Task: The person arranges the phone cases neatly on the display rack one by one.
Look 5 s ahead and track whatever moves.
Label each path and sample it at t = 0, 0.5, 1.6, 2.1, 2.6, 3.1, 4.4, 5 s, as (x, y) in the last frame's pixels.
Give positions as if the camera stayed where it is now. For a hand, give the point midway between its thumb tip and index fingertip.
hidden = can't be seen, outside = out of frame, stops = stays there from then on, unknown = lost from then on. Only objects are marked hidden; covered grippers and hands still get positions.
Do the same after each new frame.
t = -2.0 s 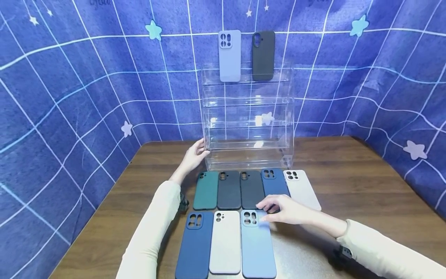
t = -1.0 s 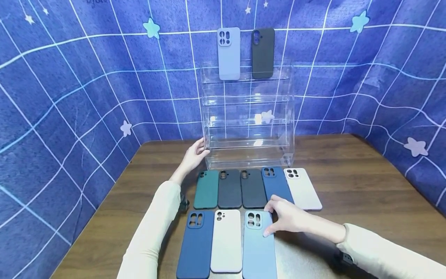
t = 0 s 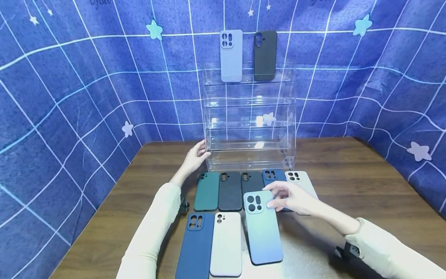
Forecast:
light blue phone case: (263, 228) (265, 216) (272, 124) (271, 99) (274, 78) (273, 69) (265, 79) (265, 79)
right hand: (261, 199) (263, 187) (279, 100) (281, 78) (284, 59) (283, 51) (273, 72) (276, 81)

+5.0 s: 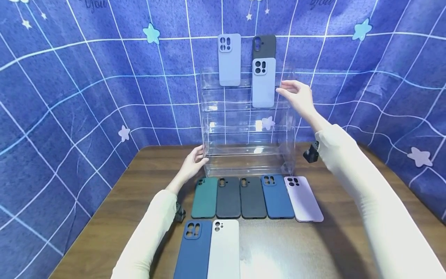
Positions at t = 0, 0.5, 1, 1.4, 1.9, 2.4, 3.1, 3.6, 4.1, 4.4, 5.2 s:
white phone case: (224, 251) (224, 251) (224, 251) (224, 251) (224, 251) (224, 251) (224, 251) (224, 251) (226, 253) (227, 254) (228, 242)
right hand: (275, 85) (274, 97) (264, 120) (257, 138) (245, 164) (229, 187) (221, 219) (228, 226) (229, 231) (231, 235) (235, 224)

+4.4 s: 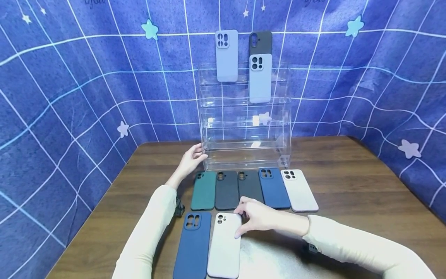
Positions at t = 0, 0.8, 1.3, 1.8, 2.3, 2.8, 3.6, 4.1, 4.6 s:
white phone case: (225, 245) (227, 233) (231, 224) (234, 212) (238, 190) (244, 163) (245, 114) (243, 91) (238, 75)
right hand: (230, 226) (233, 215) (232, 200) (234, 188) (240, 167) (248, 140) (253, 92) (251, 72) (246, 57)

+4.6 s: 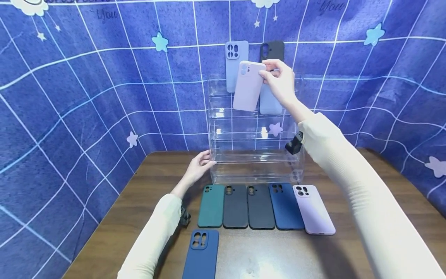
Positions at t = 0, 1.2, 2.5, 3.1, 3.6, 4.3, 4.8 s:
white phone case: (249, 86) (240, 92) stops
right hand: (257, 68) (249, 77) (281, 102) (297, 122) (297, 140) (296, 151) (295, 155)

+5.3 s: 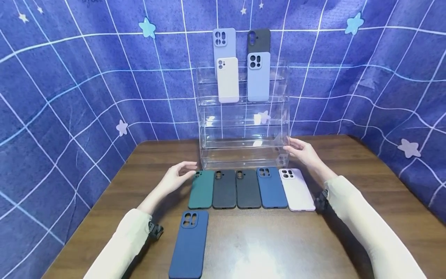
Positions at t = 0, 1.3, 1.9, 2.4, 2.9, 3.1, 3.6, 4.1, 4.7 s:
dark blue phone case: (190, 243) (190, 243) (190, 242) (197, 231) (204, 221) (208, 219) (218, 206) (230, 189) (237, 154)
left hand: (192, 168) (181, 217) (183, 216) (195, 199) (202, 187) (205, 186) (213, 176) (222, 160) (224, 129)

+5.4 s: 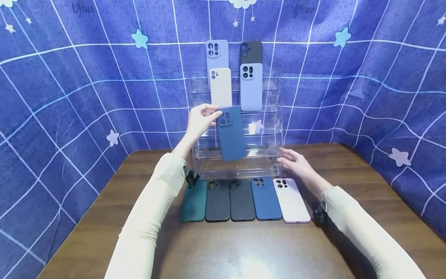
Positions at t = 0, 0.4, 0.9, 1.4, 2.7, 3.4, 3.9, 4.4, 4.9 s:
dark blue phone case: (231, 133) (237, 121) (243, 108) (246, 107) (251, 109) stops
left hand: (215, 110) (221, 97) (223, 89) (230, 90) (223, 106) (202, 123) (187, 140) (185, 161) (186, 176)

